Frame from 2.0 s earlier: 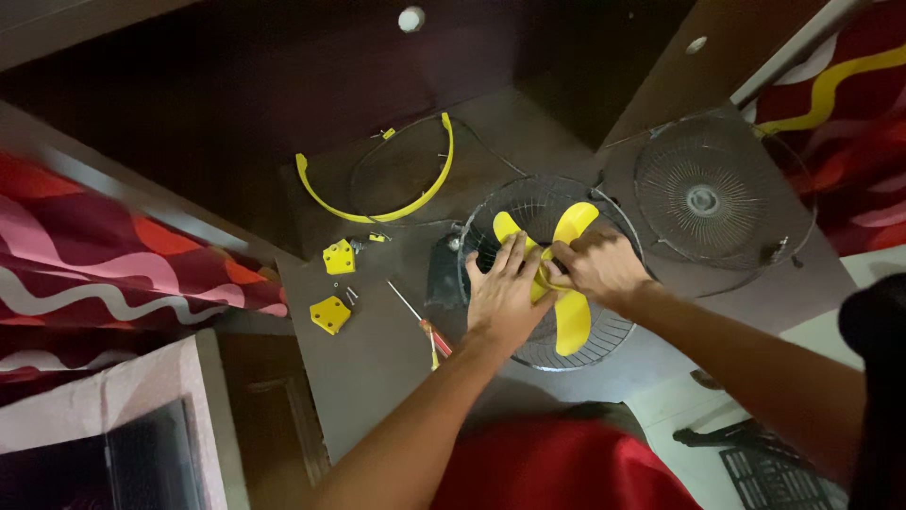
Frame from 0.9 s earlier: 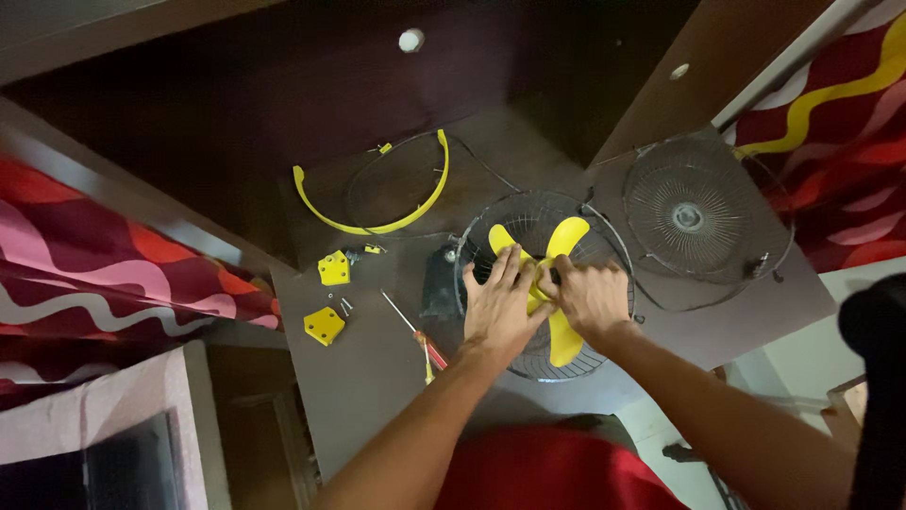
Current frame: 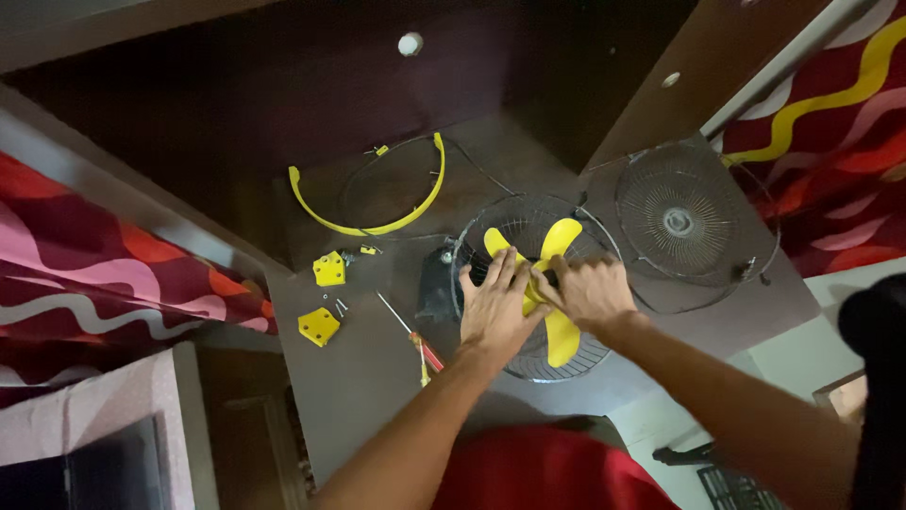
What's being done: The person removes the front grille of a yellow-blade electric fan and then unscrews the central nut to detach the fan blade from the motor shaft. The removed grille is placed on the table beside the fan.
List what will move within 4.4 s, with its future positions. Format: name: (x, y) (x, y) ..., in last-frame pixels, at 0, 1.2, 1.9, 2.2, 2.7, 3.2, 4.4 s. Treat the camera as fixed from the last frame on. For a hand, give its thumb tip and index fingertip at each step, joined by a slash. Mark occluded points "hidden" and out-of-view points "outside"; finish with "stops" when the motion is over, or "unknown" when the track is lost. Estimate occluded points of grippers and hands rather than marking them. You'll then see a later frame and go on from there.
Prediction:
right hand: (536, 282)/(565, 272) (535, 274)/(550, 269) (536, 278)/(555, 274) (534, 273)/(557, 273) (535, 266)/(557, 273) (553, 296)/(554, 272) (536, 279)/(552, 267)

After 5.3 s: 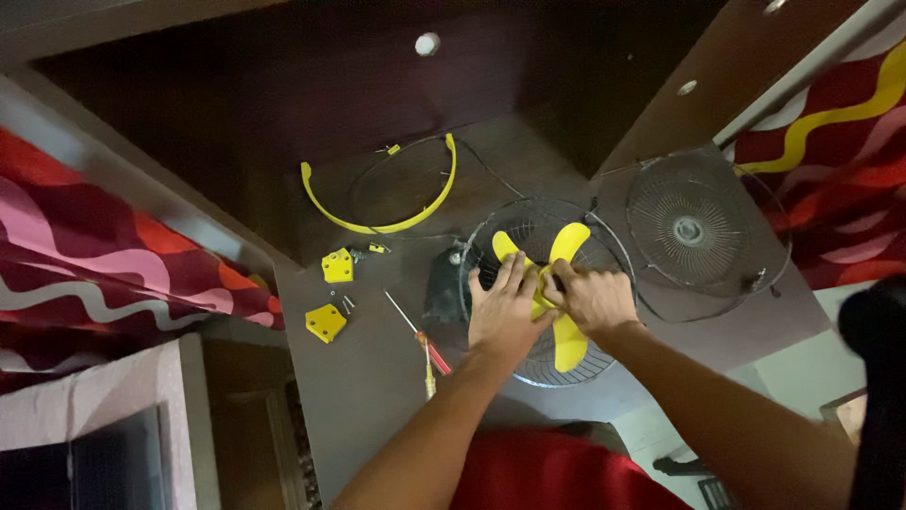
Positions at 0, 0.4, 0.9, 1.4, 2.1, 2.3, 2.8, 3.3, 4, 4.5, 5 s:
right hand: (547, 283)/(564, 275) (546, 281)/(566, 278) (551, 280)/(577, 282) (685, 299)/(656, 304) (618, 306)/(611, 318) (572, 295)/(591, 277) (553, 300)/(563, 277) (547, 297)/(558, 271) (546, 284)/(564, 275) stops

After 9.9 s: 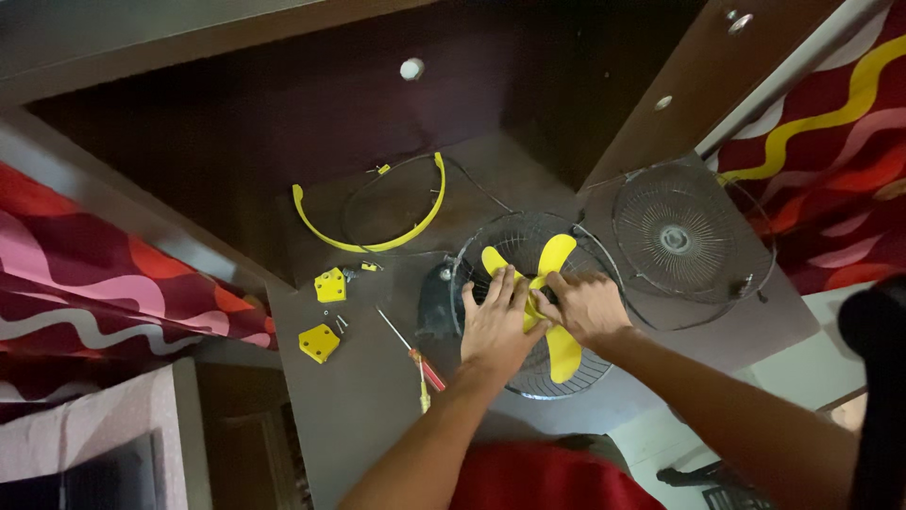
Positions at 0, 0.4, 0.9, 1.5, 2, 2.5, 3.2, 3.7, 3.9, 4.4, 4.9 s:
right hand: (536, 296)/(555, 286) (536, 314)/(550, 284) (543, 314)/(553, 294) (540, 308)/(555, 293) (539, 305)/(552, 288) (537, 303)/(555, 289) (543, 310)/(553, 288) (541, 309)/(556, 290) (542, 307)/(557, 290) (540, 309)/(557, 291) (542, 315)/(548, 289)

